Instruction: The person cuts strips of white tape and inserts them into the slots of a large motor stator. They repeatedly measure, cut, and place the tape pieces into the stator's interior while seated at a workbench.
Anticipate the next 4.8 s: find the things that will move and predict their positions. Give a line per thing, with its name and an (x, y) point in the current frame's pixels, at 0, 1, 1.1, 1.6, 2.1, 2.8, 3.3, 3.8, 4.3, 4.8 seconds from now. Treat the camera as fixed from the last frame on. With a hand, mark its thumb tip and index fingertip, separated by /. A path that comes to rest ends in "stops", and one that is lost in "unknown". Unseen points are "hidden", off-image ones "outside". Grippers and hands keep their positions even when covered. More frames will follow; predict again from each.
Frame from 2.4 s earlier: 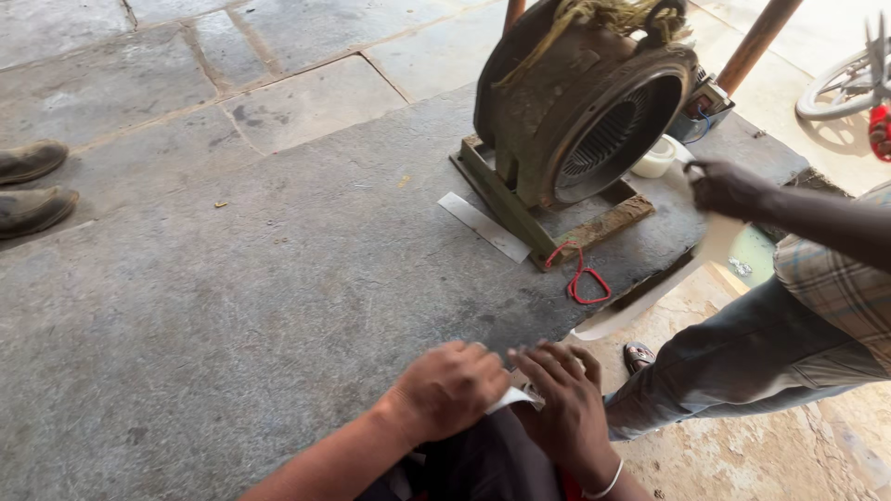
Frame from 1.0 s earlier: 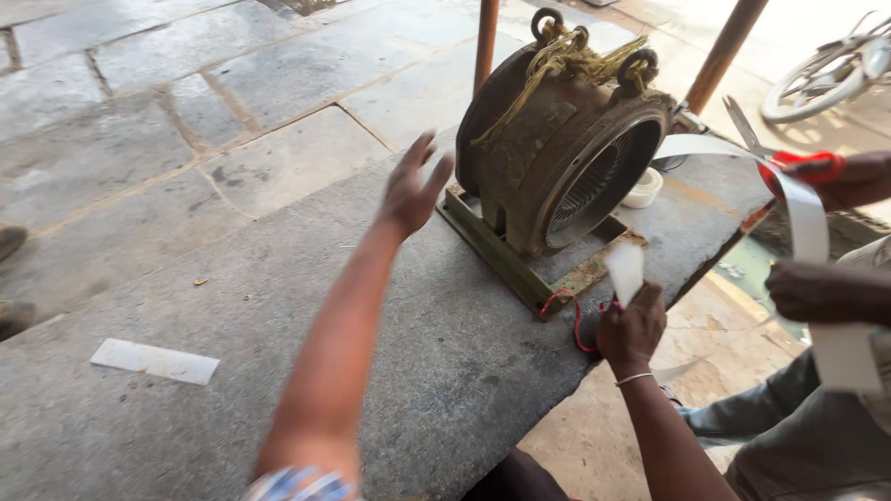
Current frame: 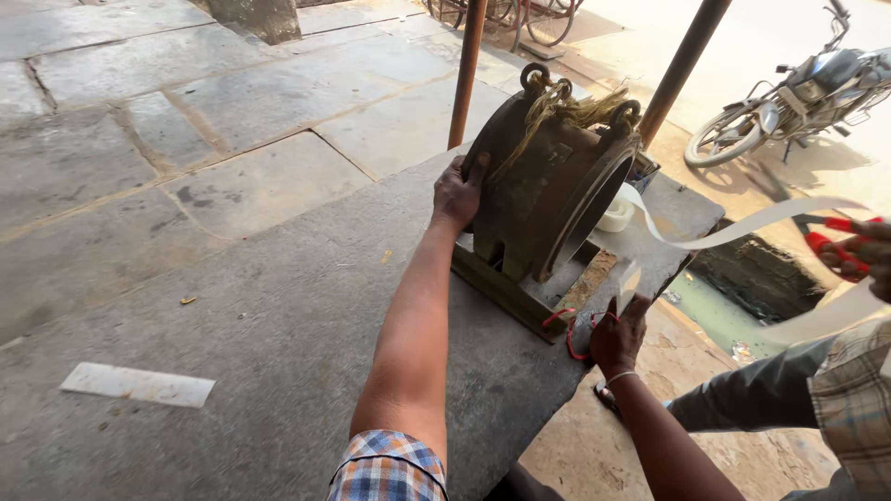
rusty motor stator: (547, 188) (381, 431) (324, 405) (294, 401) stops
stack of white strips: (628, 285) (554, 380) (498, 380) outside outside outside outside outside outside outside
left hand: (487, 157)/(479, 163) (254, 500)/(245, 486) (105, 432)/(140, 389) outside outside outside outside outside outside outside
right hand: (612, 309)/(626, 302) (501, 413)/(468, 390) (441, 414)/(416, 392) outside outside outside outside outside outside outside

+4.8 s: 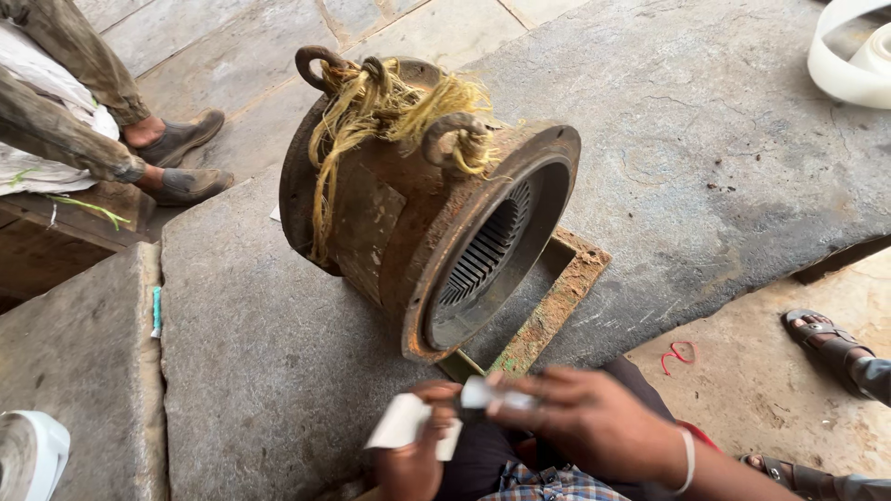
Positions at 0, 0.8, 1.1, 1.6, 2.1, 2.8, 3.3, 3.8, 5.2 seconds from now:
creased white strip: (490, 397) (516, 309) (525, 280) (512, 260) (508, 253) (498, 244) (500, 260) (496, 255) (507, 245)
left hand: (439, 409)/(447, 395) (329, 165)/(344, 163) (337, 168)/(351, 166) (333, 169)/(346, 167) (340, 168)/(354, 167) (347, 136)/(360, 135) (344, 142)/(357, 140) (342, 137)/(355, 135) (339, 164)/(351, 160)
right hand: (541, 427)/(496, 402) (548, 296)/(501, 268) (530, 315)/(543, 287) (512, 298)/(516, 271) (510, 277)/(510, 261) (508, 274)/(507, 255) (510, 270)/(507, 255) (513, 259)/(507, 244) (517, 248)/(514, 238)

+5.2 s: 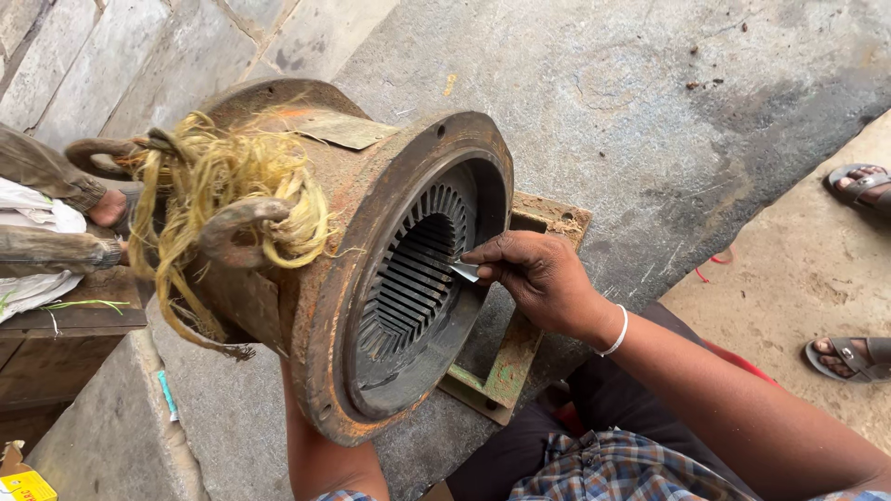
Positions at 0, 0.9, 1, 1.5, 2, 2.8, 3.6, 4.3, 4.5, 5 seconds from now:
stack of white strips: hidden hidden hidden hidden hidden (137, 319) (139, 390) (281, 484) stops
creased white strip: (465, 271) (469, 290) (470, 289) (478, 262) (473, 273) hidden (883, 248) (628, 380) (574, 363) (674, 414)
left hand: (275, 225)/(287, 215) (283, 216)/(297, 207) (284, 209)/(297, 200) (299, 216)/(310, 208) (308, 214)/(319, 204) (191, 264)/(204, 248) (211, 343)/(196, 318) (632, 499)/(616, 454) (733, 430)/(709, 396) (673, 397)/(672, 380)
right hand: (477, 271)/(470, 261) (485, 301)/(471, 278) (486, 296)/(469, 275) (495, 267)/(480, 246) (489, 276)/(472, 256) (520, 259)/(542, 250) outside (771, 379)/(771, 376) (774, 389)/(777, 382) (754, 346)/(744, 312)

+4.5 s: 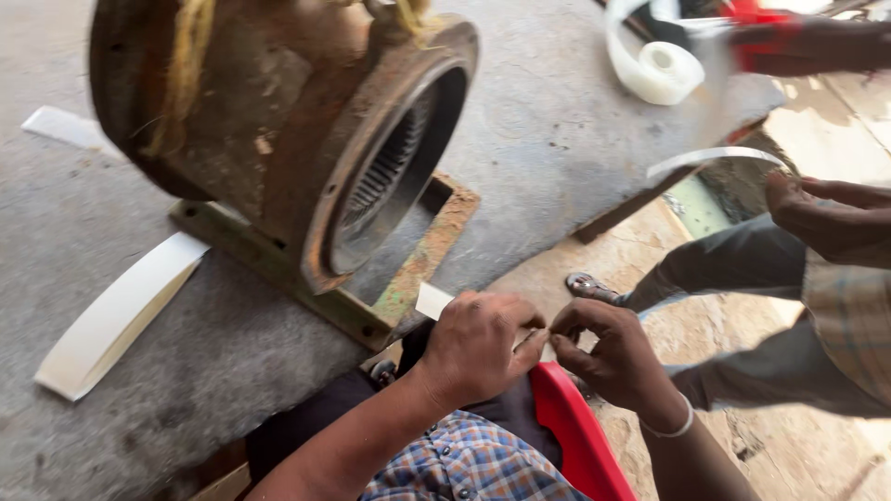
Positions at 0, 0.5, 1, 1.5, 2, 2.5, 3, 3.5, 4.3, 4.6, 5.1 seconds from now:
red-handled scissors: (745, 25) (745, 25) (649, 196) (552, 162) (515, 208) (516, 203) (542, 379) (534, 361) (536, 360) (535, 360) (552, 351)
creased white strip: (440, 303) (508, 339) (481, 337) (466, 356) (467, 346) (482, 321) (509, 282) (511, 286) (517, 290) (519, 293) (513, 303)
left hand: (548, 339)/(536, 322) (514, 323)/(509, 319) (484, 314)/(481, 315) (467, 333)/(464, 337) (464, 324)/(463, 323) (484, 301)/(479, 300) (519, 263)/(510, 258) (524, 266)/(514, 262) (532, 273)/(521, 266) (534, 277)/(521, 269) (523, 275)/(521, 262)
right hand: (553, 340)/(556, 335) (553, 308)/(554, 287) (644, 209)/(660, 217) (554, 181)/(574, 187) (559, 234)/(557, 207) (552, 226)/(562, 232) (545, 433)/(529, 396) (526, 399)/(515, 378) (525, 402)/(521, 389) (522, 407)/(520, 395) (545, 386)/(534, 371)

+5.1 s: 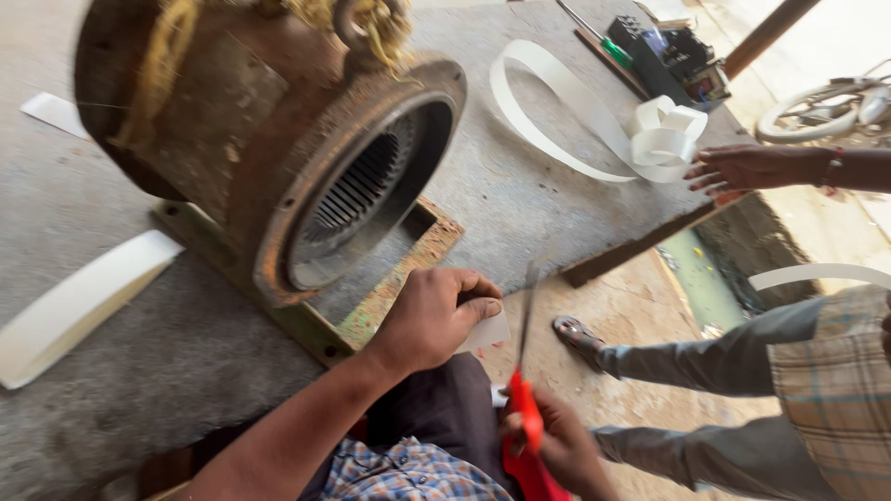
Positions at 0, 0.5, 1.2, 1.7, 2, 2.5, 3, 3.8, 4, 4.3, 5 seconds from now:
red-handled scissors: (522, 383) (498, 241) (486, 248) stops
creased white strip: (484, 331) (376, 363) (352, 342) (370, 242) (369, 240) (366, 238) (361, 220) hidden hidden hidden hidden
left hand: (496, 304)/(496, 291) (375, 336)/(378, 306) (335, 340)/(344, 329) outside (57, 96)/(69, 84) (138, 104)/(150, 96) (123, 123)/(138, 116) (133, 119)/(151, 117) (156, 117)/(174, 115) (170, 103)/(193, 104) (255, 87)/(279, 91)
right hand: (513, 418)/(504, 401) (519, 262)/(516, 245) (371, 365)/(369, 319) (372, 261)/(376, 237) (354, 254)/(381, 238) (364, 266)/(375, 257) (360, 249)/(365, 231) (370, 236)/(372, 224) (369, 235)/(371, 224) (375, 247)/(371, 233) (461, 237)/(461, 233)

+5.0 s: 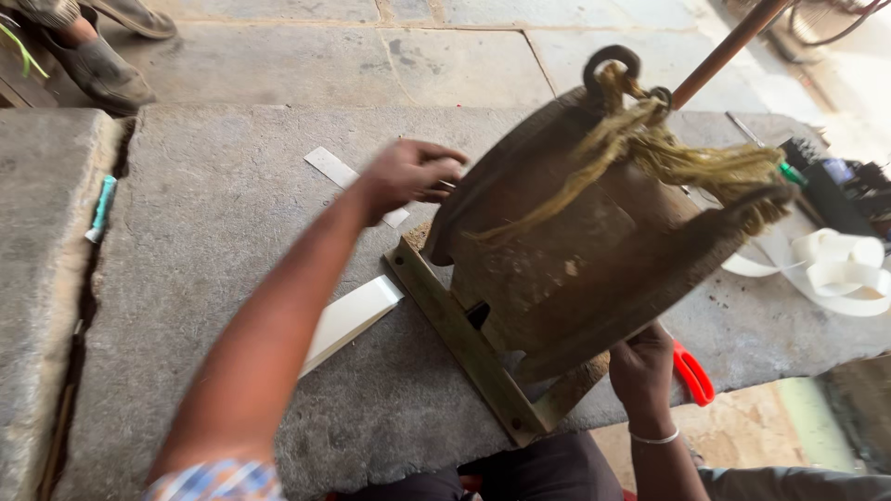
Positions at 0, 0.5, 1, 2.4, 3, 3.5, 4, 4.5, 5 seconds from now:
stack of white strips: (348, 319) (348, 319) (348, 319) (309, 340) (310, 353) stops
creased white strip: hidden hidden hidden (649, 356) (466, 424) (400, 468) (412, 439) (392, 443) (388, 445)
flat white strip: hidden hidden hidden hidden (356, 433) (352, 432) (373, 422) (365, 429) (363, 436)
left hand: (455, 166)/(465, 166) (479, 205)/(496, 202) (409, 169)/(427, 160) (311, 334)/(303, 299) (349, 429)/(354, 387) (380, 445)/(375, 413) (399, 446)/(379, 401) (391, 443)/(382, 407) (366, 433)/(364, 404)
right hand: (607, 322)/(606, 317) (584, 330)/(585, 319) (544, 324)/(544, 306) (658, 420)/(665, 428) (535, 466)/(551, 461) outside (458, 466)/(453, 461) (454, 472)/(438, 453) (469, 484)/(445, 445)

